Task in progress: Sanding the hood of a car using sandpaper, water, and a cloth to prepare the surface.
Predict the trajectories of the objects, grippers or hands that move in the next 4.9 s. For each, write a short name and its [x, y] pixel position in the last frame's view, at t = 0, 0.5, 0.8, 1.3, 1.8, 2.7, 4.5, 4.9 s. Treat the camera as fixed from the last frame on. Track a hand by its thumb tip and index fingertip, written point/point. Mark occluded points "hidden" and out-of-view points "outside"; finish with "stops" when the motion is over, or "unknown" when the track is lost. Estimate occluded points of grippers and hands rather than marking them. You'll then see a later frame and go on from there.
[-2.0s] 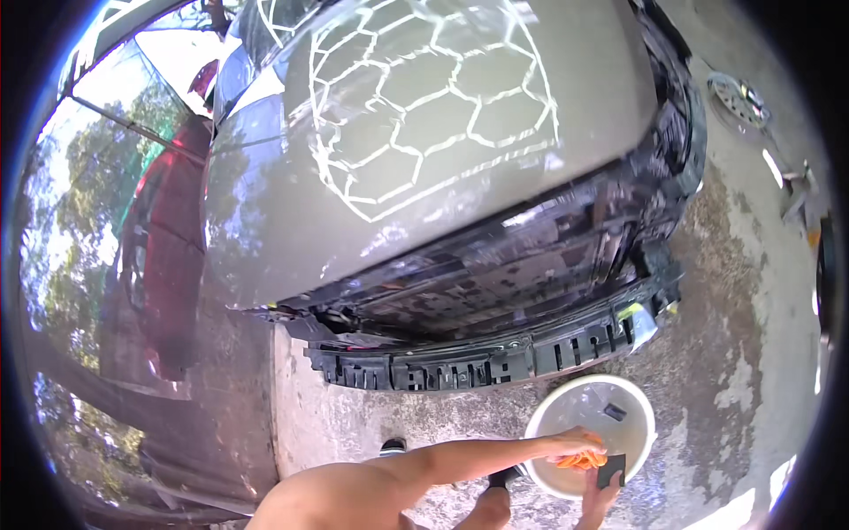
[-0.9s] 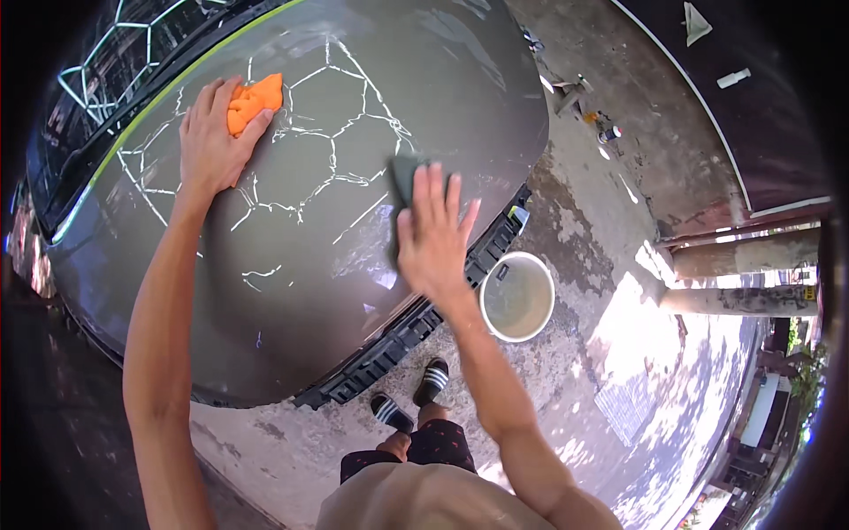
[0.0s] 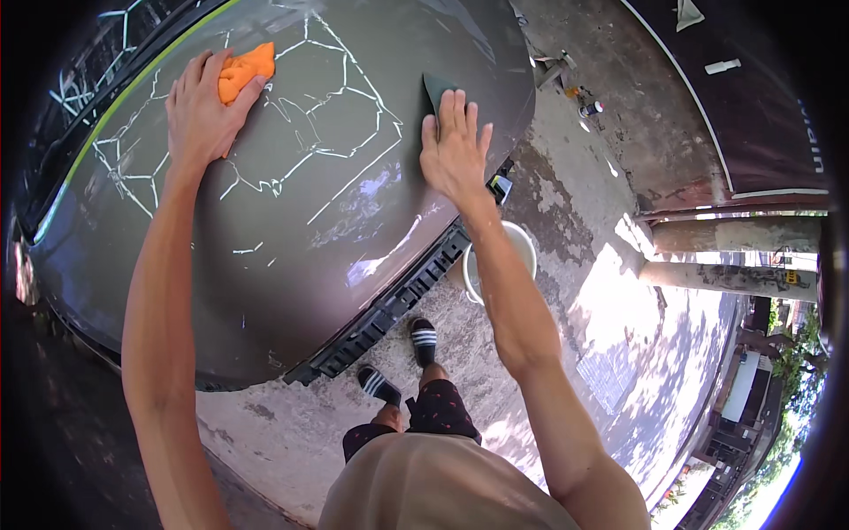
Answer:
orange cloth: [247, 70] [219, 82] [217, 98] [234, 110] [240, 104] [219, 103] [358, 218] [119, 310]
dark green sandpaper: [440, 102] [399, 106] [391, 108] [410, 115] [412, 136] [408, 147] [474, 267] hidden
left hand: [253, 82]/[223, 55] [227, 86]/[176, 66] [243, 112]/[170, 102] [260, 108]/[188, 103] [264, 102]/[190, 93] [246, 116]/[175, 108] [375, 225]/[345, 203] [145, 276]/[119, 292]
right hand: [425, 134]/[448, 102] [421, 150]/[410, 102] [420, 151]/[403, 105] [434, 158]/[413, 115] [432, 154]/[417, 108] [430, 158]/[417, 113] [474, 276]/[474, 268] [473, 293]/[470, 285]

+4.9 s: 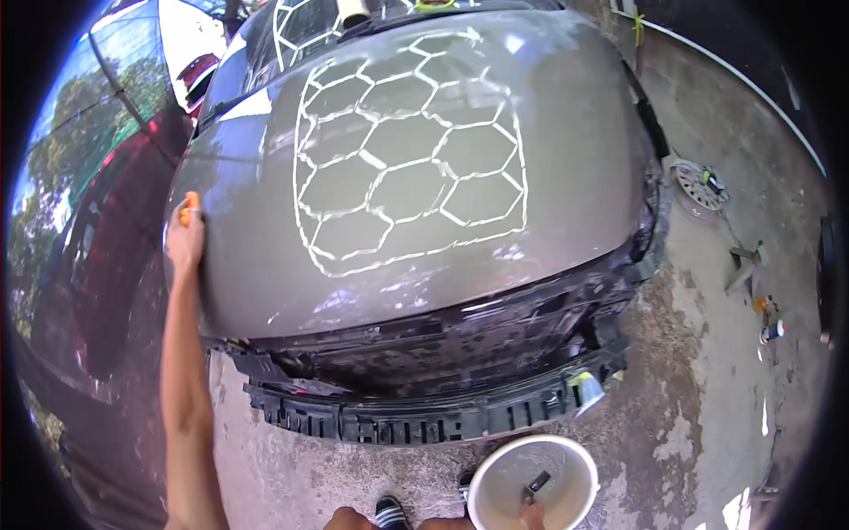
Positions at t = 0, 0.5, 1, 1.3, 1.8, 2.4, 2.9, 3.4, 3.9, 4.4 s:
orange cloth: [190, 207] [291, 343] [460, 478] [536, 517] [595, 489] [438, 276] [211, 147] [205, 155] [256, 150] [262, 143]
dark green sandpaper: hidden hidden hidden [563, 519] [590, 527] [612, 520] [480, 354] [198, 205] [218, 269] [219, 289]
left hand: [208, 204]/[198, 201] [645, 412]/[651, 401] [497, 495]/[504, 489] [566, 515]/[554, 518] [606, 509]/[592, 506] [512, 373]/[521, 303] [236, 180]/[232, 147] [200, 248]/[193, 200] [230, 295]/[208, 262] [235, 290]/[211, 296]
right hand: [522, 507]/[529, 497] [541, 505]/[547, 502] [523, 514]/[529, 515] [555, 522]/[553, 525] [607, 512]/[592, 504] [638, 496]/[610, 495] [502, 322]/[504, 310] [190, 197]/[207, 203] [253, 169]/[258, 126] [254, 160]/[264, 128]

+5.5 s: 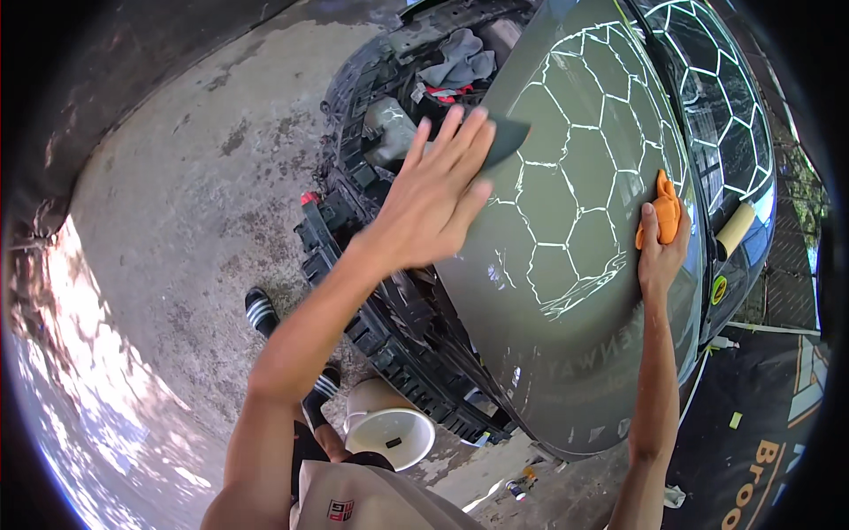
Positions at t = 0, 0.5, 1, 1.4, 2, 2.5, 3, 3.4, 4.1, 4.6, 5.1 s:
orange cloth: [663, 212] [668, 218] [591, 88] [679, 207] [673, 231] [675, 233] [676, 234] [676, 236] [675, 229] [677, 219] [679, 221]
dark green sandpaper: [495, 142] [482, 177] [536, 80] [566, 17] [582, 1] outside [607, 5] [602, 35] [620, 54] [634, 74] [583, 73]
left hand: [479, 211]/[482, 146] [475, 213]/[477, 151] [520, 117]/[524, 61] [554, 45]/[553, 14] [573, 18]/outside [573, 5]/outside [594, 18]/[601, 6] [595, 35]/[604, 20] [610, 50]/[615, 33] [630, 79]/[636, 57] [570, 76]/[585, 46]
right hand: [653, 209]/[678, 202] [657, 213]/[688, 204] [595, 86]/[582, 76] [667, 202]/[683, 194] [673, 230]/[690, 228] [674, 235]/[691, 233] [672, 236]/[691, 232] [671, 236]/[691, 232] [669, 225]/[689, 224] [671, 216]/[692, 218] [671, 218]/[688, 221]

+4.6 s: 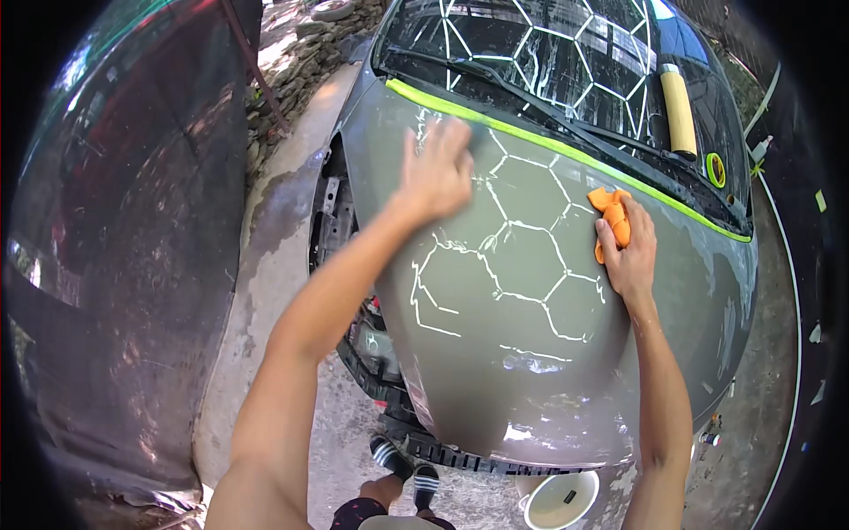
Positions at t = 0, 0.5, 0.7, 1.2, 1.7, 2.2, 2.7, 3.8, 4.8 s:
orange cloth: [612, 219] [614, 217] [610, 218] [434, 146] [514, 171] [531, 187] [527, 184] [518, 175] [539, 169]
dark green sandpaper: [467, 139] [433, 214] [391, 201] [380, 150] [366, 139] [380, 134] [387, 158] [408, 122] [450, 145]
left hand: [468, 153]/[454, 117] [428, 230]/[412, 188] [408, 231]/[387, 196] [400, 184]/[372, 154] [382, 166]/[363, 141] [375, 167]/[374, 133] [384, 182]/[373, 144] [404, 135]/[398, 105] [442, 153]/[430, 118]
right hand: [604, 222]/[624, 197] [605, 225]/[623, 203] [606, 221]/[622, 203] [435, 153]/[433, 145] [511, 183]/[523, 143] [526, 203]/[540, 159] [523, 197]/[538, 154] [514, 187]/[526, 145] [533, 169]/[550, 147]

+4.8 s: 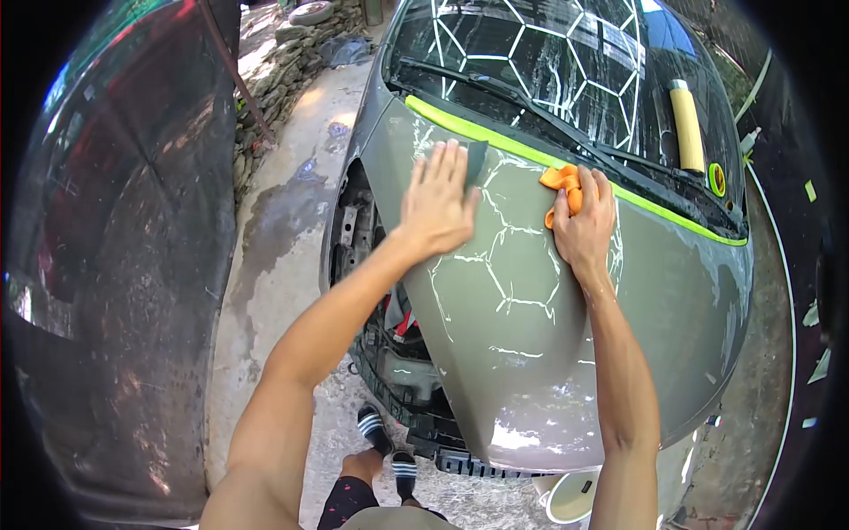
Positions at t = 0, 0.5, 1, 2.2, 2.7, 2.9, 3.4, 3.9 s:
orange cloth: [564, 189] [563, 189] [572, 189] [503, 187] [606, 242] [623, 237] [627, 241] [616, 240]
dark green sandpaper: [470, 163] [503, 212] [396, 203] [408, 179] [384, 185] [403, 201] [411, 194] hidden
left hand: [462, 173]/[445, 133] [489, 209]/[473, 163] [407, 203]/[372, 176] [437, 215]/[396, 173] [417, 209]/[371, 186] [423, 215]/[375, 193] [426, 213]/[385, 187] [406, 164]/[381, 134]
right hand: [558, 190]/[575, 167] [563, 186]/[581, 168] [571, 186]/[583, 168] [494, 183]/[495, 174] [597, 244]/[598, 212] [618, 246]/[627, 210] stops

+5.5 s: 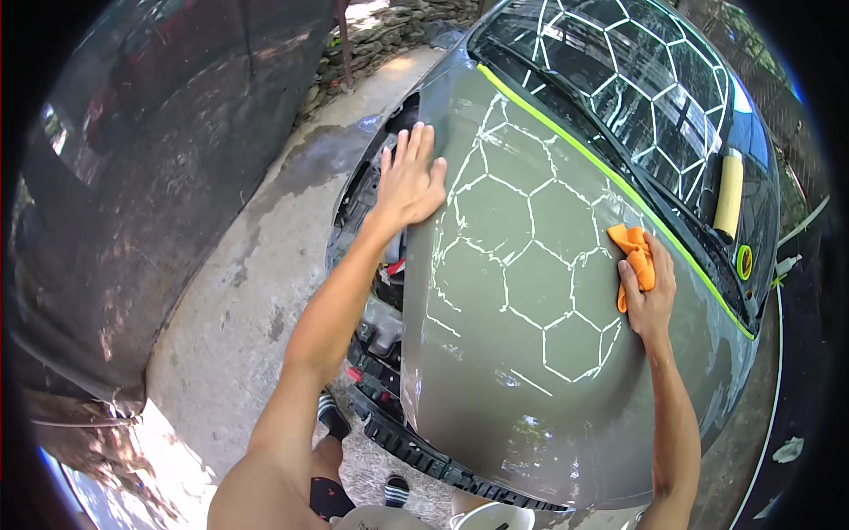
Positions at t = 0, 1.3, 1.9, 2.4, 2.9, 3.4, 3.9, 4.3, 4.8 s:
orange cloth: [634, 257] [641, 261] [647, 269] [633, 249] [639, 251] [643, 257] [637, 242] [642, 244] [647, 241]
dark green sandpaper: [430, 148] [451, 146] [454, 172] [425, 162] [436, 192] [449, 212] [428, 186] [433, 325] [442, 411]
left hand: [438, 178]/[425, 136] [441, 178]/[448, 142] [445, 179]/[450, 140] [443, 183]/[430, 147] [447, 209]/[434, 169] [448, 232]/[438, 187] [439, 230]/[429, 184] [442, 359]/[425, 308] [459, 433]/[426, 394]
right hand: [630, 267]/[649, 239] [633, 270]/[654, 241] [637, 274]/[656, 246] [632, 255]/[650, 227] [633, 255]/[651, 228] [635, 259]/[653, 232] [632, 249]/[648, 224] [633, 248]/[650, 224] [640, 241]/[653, 218]

